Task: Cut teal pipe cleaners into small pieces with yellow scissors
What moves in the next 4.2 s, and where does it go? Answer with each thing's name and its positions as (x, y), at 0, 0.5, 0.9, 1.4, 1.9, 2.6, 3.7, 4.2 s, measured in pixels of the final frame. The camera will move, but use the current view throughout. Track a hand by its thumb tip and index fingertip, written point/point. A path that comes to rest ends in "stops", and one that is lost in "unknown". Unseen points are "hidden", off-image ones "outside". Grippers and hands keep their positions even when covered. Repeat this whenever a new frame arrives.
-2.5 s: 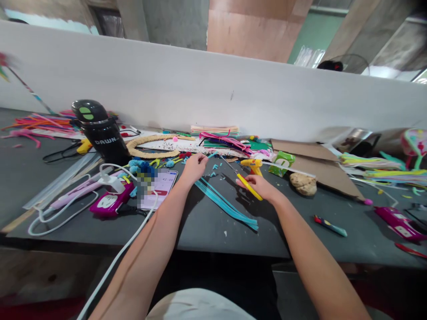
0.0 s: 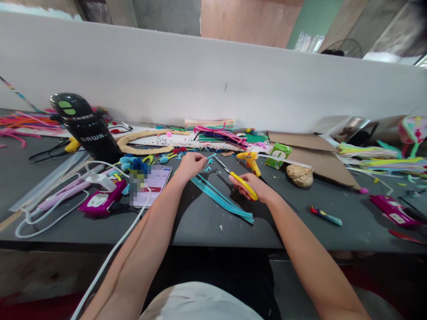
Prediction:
short teal pipe cleaner piece: (210, 158) (211, 159) (211, 162) (208, 169) (207, 162) (211, 159) stops
left hand: (207, 159)/(206, 166) (208, 161)/(208, 167) (209, 164)/(208, 169) (206, 169)/(205, 171) (203, 163)/(202, 166) (207, 160)/(207, 164) (210, 162)/(210, 167) (211, 163)/(210, 167)

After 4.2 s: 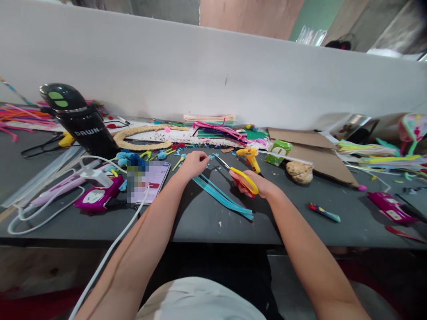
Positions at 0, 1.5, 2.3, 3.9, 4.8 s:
left hand: (210, 159)/(209, 164) (201, 154)/(200, 159) (204, 155)/(204, 162) (206, 161)/(205, 165) (201, 159)/(200, 162)

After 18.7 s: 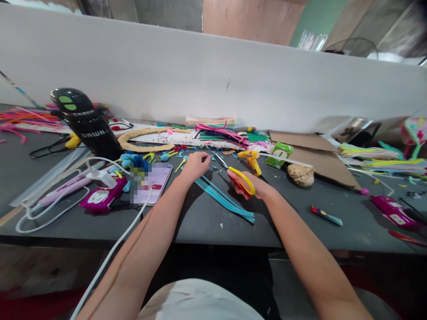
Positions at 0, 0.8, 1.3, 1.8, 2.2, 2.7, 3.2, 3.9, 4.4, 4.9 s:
left hand: (211, 157)/(212, 162) (212, 158)/(210, 165) (211, 161)/(205, 168) (208, 159)/(204, 167) (207, 156)/(203, 163) (211, 157)/(205, 165) stops

